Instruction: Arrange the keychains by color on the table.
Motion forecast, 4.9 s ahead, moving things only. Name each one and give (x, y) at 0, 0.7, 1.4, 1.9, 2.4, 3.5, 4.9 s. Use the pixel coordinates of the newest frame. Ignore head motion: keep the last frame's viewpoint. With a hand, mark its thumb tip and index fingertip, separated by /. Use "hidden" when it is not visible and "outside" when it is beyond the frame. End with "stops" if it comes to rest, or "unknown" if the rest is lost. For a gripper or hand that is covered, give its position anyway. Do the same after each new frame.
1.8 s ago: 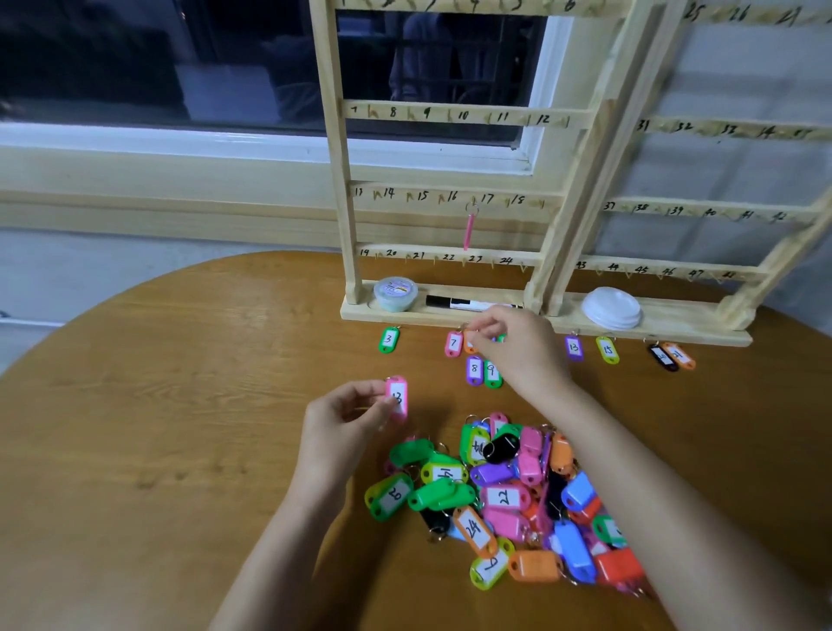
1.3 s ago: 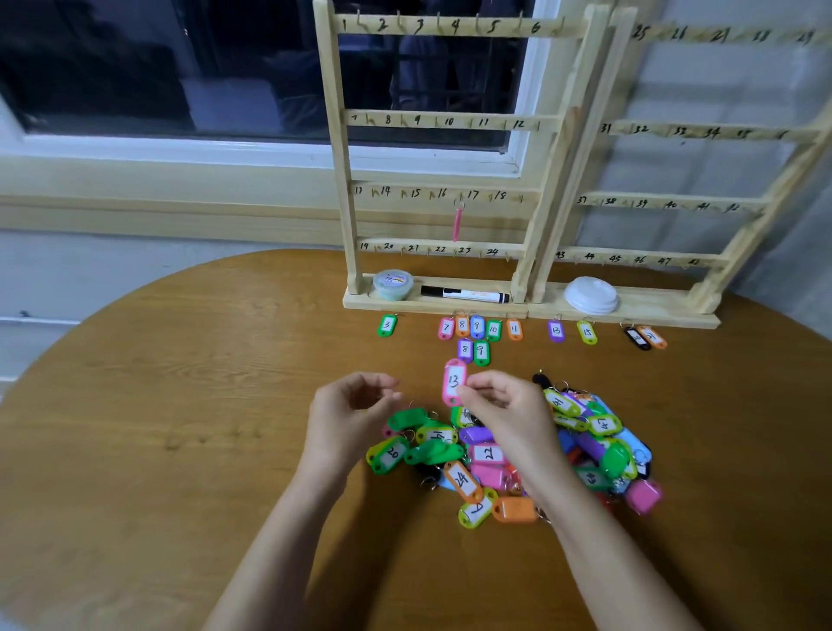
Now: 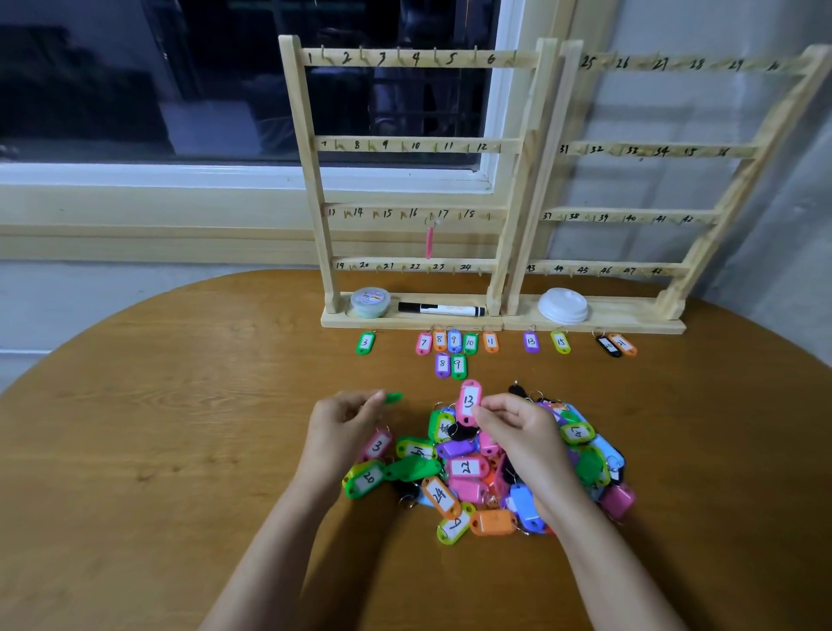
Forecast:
pink key tag numbered 13: (469, 402) (519, 354) (539, 363) stops
green key tag numbered 2: (391, 398) (416, 383) (434, 377) (439, 389) (454, 397) (348, 335) (349, 344)
pink key tag numbered 3: (376, 445) (376, 445) hidden hidden (382, 438) (308, 419) (427, 416)
left hand: (380, 396)/(389, 395) (417, 389)/(414, 383) (430, 383)/(431, 375) (424, 400)/(423, 390) (389, 447)/(384, 434) (300, 418)/(298, 403) (372, 488)/(366, 460)
right hand: (473, 408)/(470, 406) (523, 359)/(520, 357) (538, 350)/(542, 347) (443, 399)/(442, 392) (458, 407)/(456, 402) (351, 328)/(354, 323) (432, 429)/(431, 423)

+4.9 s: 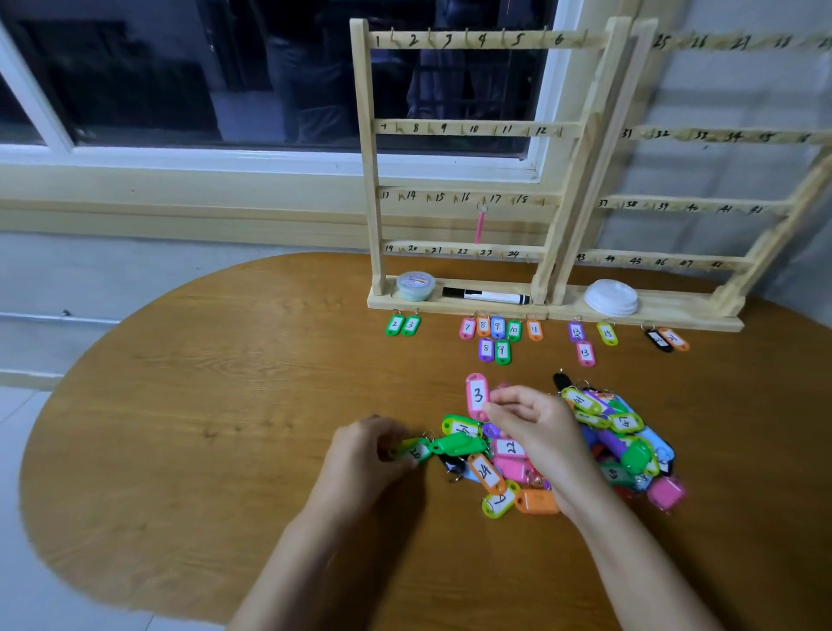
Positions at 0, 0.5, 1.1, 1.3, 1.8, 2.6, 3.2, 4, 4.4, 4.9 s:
pink key tag numbered 3: (477, 394) (474, 395) (431, 346) (411, 341) stops
green key tag numbered 20: (413, 451) (412, 447) (395, 405) (382, 405) (376, 397) (478, 387) (517, 393) (691, 374) (679, 363) (685, 362)
yellow key tag numbered 15: (403, 443) (403, 443) (403, 443) (403, 443) (403, 443) (407, 440) (419, 441) (527, 391) (527, 387) (534, 391)
left hand: (419, 460)/(414, 433) (414, 449)/(412, 432) (391, 414)/(390, 408) (376, 411)/(372, 399) (371, 407)/(369, 391) (416, 448)/(418, 427) (426, 446)/(431, 428) (526, 392)/(530, 373) (525, 388)/(533, 372) (525, 398)/(525, 384)
right hand: (482, 406)/(481, 400) (478, 406)/(479, 399) (433, 357)/(434, 353) (410, 346)/(414, 340) (420, 346)/(420, 347) (482, 393)/(483, 390) (518, 399)/(518, 397) (700, 370)/(698, 367) (687, 358)/(686, 353) (568, 399)/(560, 398)

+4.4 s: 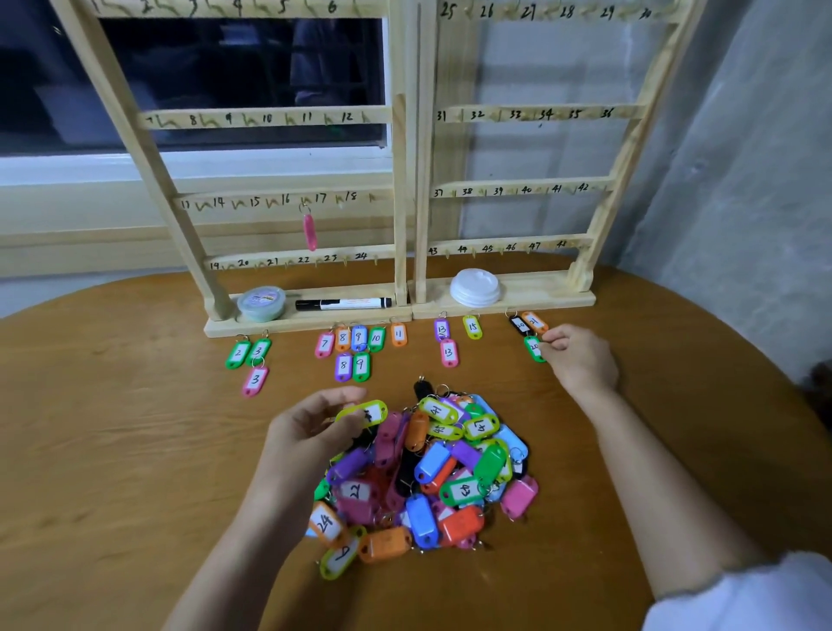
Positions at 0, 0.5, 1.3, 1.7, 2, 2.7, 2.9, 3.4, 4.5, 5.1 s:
yellow key tag numbered 15: (363, 415) (362, 424) (405, 427) (406, 427) (409, 425) (477, 367) (490, 348) (482, 353) stops
green key tag numbered 19: hidden hidden (298, 488) (304, 469) (299, 465) (369, 412) (371, 405) (372, 404) (424, 407) (521, 340)
green key tag numbered 19: hidden hidden hidden hidden hidden (360, 433) (363, 429) (362, 429) (358, 430) (387, 412)
left hand: (361, 416)/(368, 397) (354, 433)/(352, 417) (294, 472)/(286, 462) (303, 495)/(301, 476) (288, 472)/(294, 456) (358, 415)/(360, 417) (363, 414)/(365, 406) (363, 409)/(364, 403) (359, 423)/(357, 417) (386, 415)/(383, 400)
right hand: (544, 343)/(544, 337) (402, 424)/(393, 425) (406, 427)/(412, 417) (406, 429)/(412, 418) (409, 428)/(415, 418) (481, 369)/(480, 366) (493, 345)/(495, 339) (487, 344)/(492, 338) (430, 399)/(428, 390) (522, 337)/(523, 325)

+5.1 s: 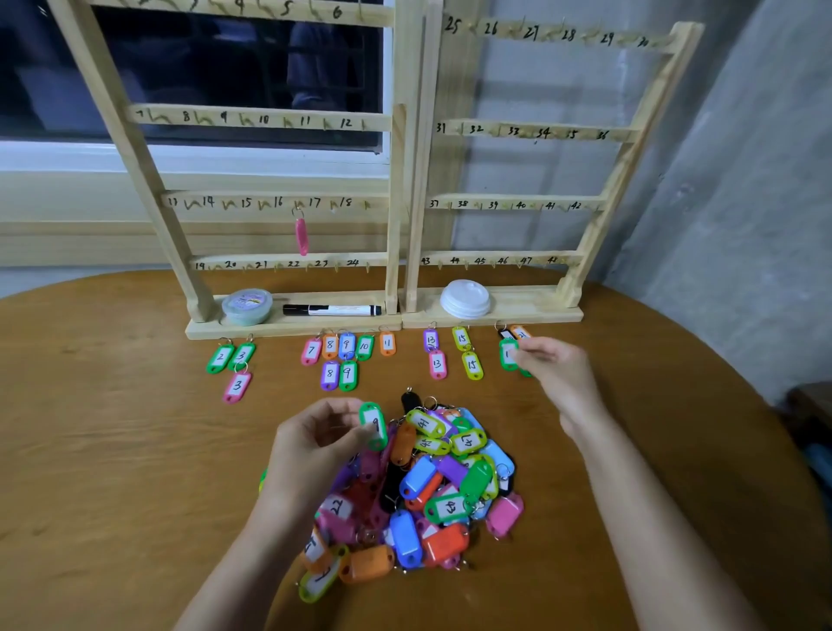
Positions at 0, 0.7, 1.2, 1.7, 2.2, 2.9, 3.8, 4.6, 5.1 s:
green key tag numbered 20: (524, 363) (524, 363) (524, 363) (532, 361) (541, 358) stops
green key tag numbered 19: (510, 355) (496, 340) (496, 340) (512, 334) stops
green key tag numbered 19: (373, 425) (374, 420) (381, 424) (375, 425) (382, 427) (361, 439) (483, 395) (524, 365) (524, 366)
purple key tag numbered 21: (334, 479) (334, 479) (334, 479) (334, 479) (334, 479) (334, 479) (341, 471) (349, 436) (346, 435)
left hand: (373, 429)/(369, 413) (373, 425)/(370, 408) (381, 431)/(378, 413) (375, 433)/(374, 415) (382, 436)/(380, 417) (348, 437)/(348, 426) (339, 476)/(343, 463) (343, 446)/(346, 429) (341, 452)/(338, 434)
right hand: (511, 352)/(513, 340) (522, 331)/(523, 329) (531, 343)/(530, 335) (505, 351)/(505, 340) (532, 377)/(534, 367) (371, 445)/(366, 448) (491, 404)/(487, 398) (531, 357)/(535, 351) (401, 434)/(393, 437)

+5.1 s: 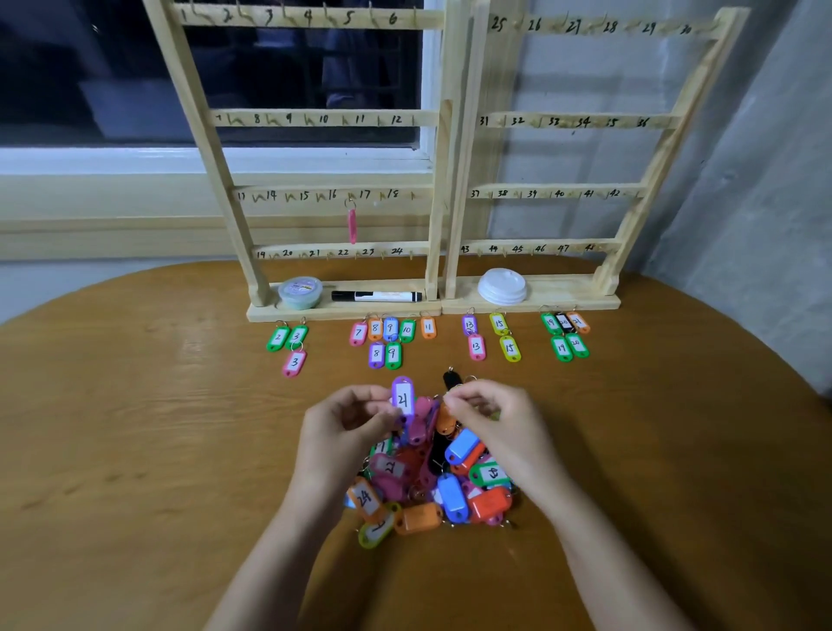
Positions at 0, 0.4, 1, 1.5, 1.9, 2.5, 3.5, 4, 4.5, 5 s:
purple key tag numbered 21: (403, 398) (434, 392) (489, 400) (512, 396) (599, 342) stops
black key tag numbered 22: (397, 415) (397, 415) (391, 417) (395, 390) (439, 384) (444, 388) (452, 406) (469, 406) (483, 402) (512, 389)
yellow key tag numbered 14: hidden hidden hidden hidden hidden hidden (368, 419) (371, 412) (375, 408) (396, 386)
left hand: (396, 415)/(393, 400) (380, 416)/(377, 402) (399, 424)/(404, 405) (384, 396)/(390, 386) (423, 388)/(429, 377) (430, 396)/(434, 383) (349, 407)/(350, 390) (381, 415)/(373, 390) (388, 417)/(382, 385) (391, 385)/(400, 372)
right hand: (449, 403)/(441, 405) (433, 401)/(431, 403) (489, 409)/(487, 396) (511, 402)/(510, 402) (608, 345)/(602, 337) (601, 341)/(600, 337) (462, 402)/(450, 394) (482, 404)/(472, 391) (486, 406)/(482, 396) (513, 394)/(508, 388)

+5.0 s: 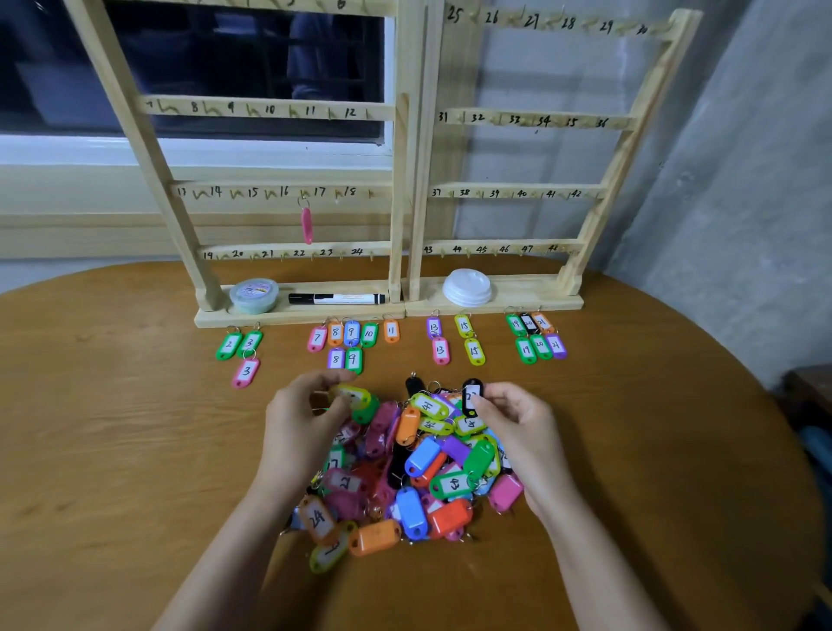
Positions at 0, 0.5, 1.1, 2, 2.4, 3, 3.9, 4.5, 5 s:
black key tag numbered 22: (472, 397) (561, 329) (560, 320) stops
yellow key tag numbered 14: (352, 397) (417, 384) (425, 388) (430, 397) (448, 409) (453, 415) (467, 373) (447, 324) (447, 327)
green key tag numbered 16: (365, 411) (365, 411) (365, 411) (365, 411) (365, 411) (365, 402) (352, 383) stops
left hand: (347, 395)/(355, 382) (417, 382)/(419, 376) (424, 386)/(428, 371) (342, 400)/(343, 385) (347, 412)/(354, 397) (364, 409)/(366, 390) (350, 390)/(351, 391) (344, 393)/(343, 388) (342, 391)/(342, 377)
right hand: (474, 401)/(469, 395) (569, 334)/(567, 322) (566, 315)/(566, 311) (436, 406)/(435, 394) (452, 417)/(452, 401) (457, 423)/(458, 405) (467, 381)/(469, 375) (452, 318)/(455, 315) (453, 303)/(451, 303)

